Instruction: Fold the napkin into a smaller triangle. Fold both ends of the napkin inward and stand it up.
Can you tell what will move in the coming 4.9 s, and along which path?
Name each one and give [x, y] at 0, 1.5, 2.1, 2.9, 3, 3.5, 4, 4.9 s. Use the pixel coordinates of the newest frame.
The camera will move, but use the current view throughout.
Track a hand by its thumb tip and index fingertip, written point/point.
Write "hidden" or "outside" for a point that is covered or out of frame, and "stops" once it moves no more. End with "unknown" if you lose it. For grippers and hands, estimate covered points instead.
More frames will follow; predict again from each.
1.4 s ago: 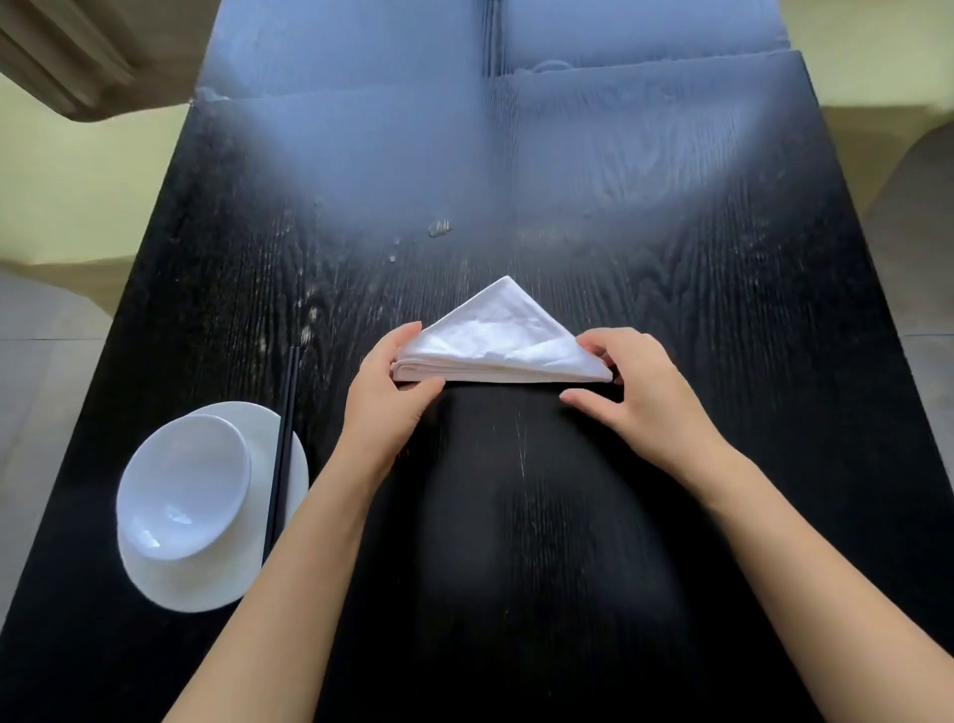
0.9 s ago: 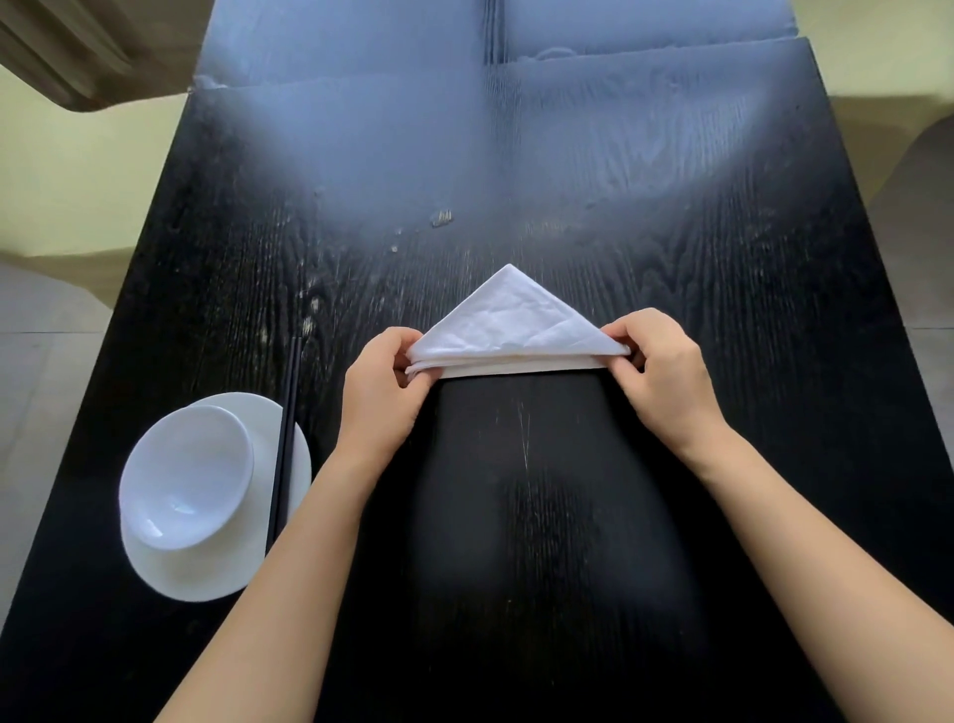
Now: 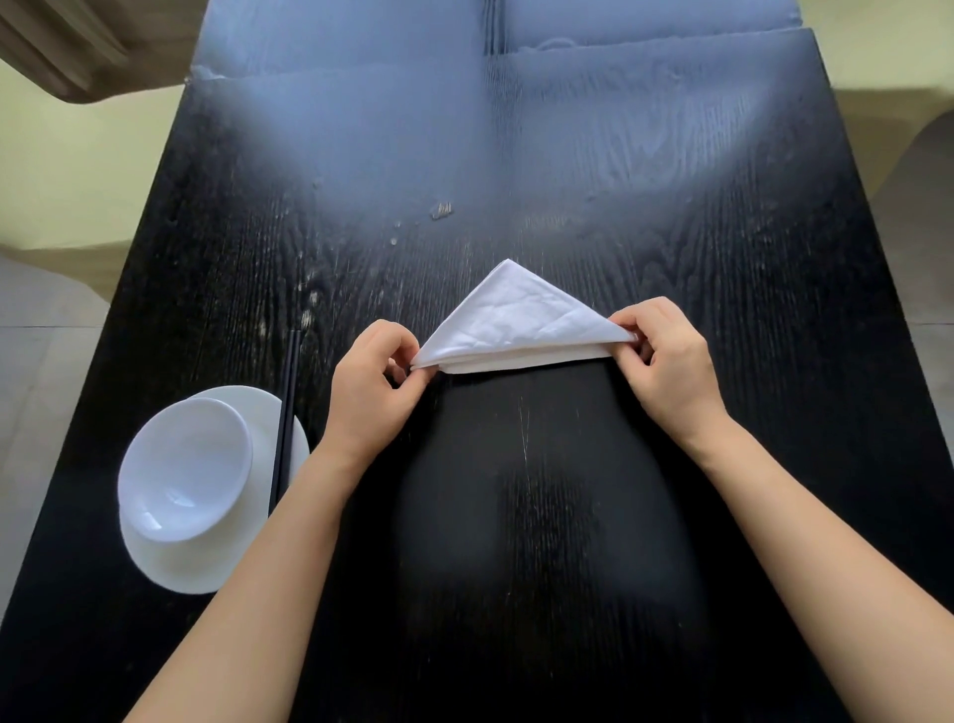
white cloth napkin: [516, 322] [529, 344] [527, 376] [538, 416] [535, 416] [517, 393] [475, 437] [387, 479]
left hand: [432, 359]/[417, 365] [518, 341]/[505, 322] [512, 340]/[494, 371] [518, 376]/[505, 396] [526, 353]/[504, 377] [490, 323]/[470, 367] [435, 512]/[455, 486] [386, 572]/[362, 522]
right hand: [621, 335]/[615, 336] [573, 338]/[573, 290] [528, 324]/[565, 338] [542, 419]/[528, 406] [530, 409]/[527, 405] [580, 407]/[607, 412] [528, 391]/[512, 388] [413, 435]/[390, 434]

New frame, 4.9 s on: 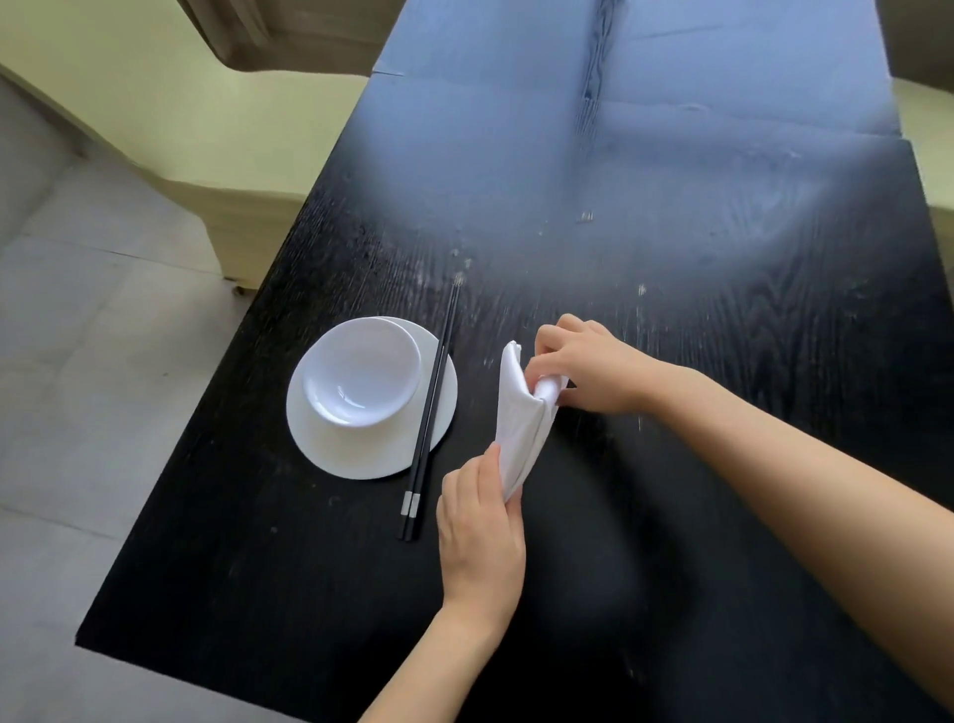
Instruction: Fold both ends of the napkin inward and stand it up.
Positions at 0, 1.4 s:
left hand: [510, 496]/[499, 448] [503, 523]/[466, 465]
right hand: [549, 387]/[528, 383] [586, 365]/[536, 364]

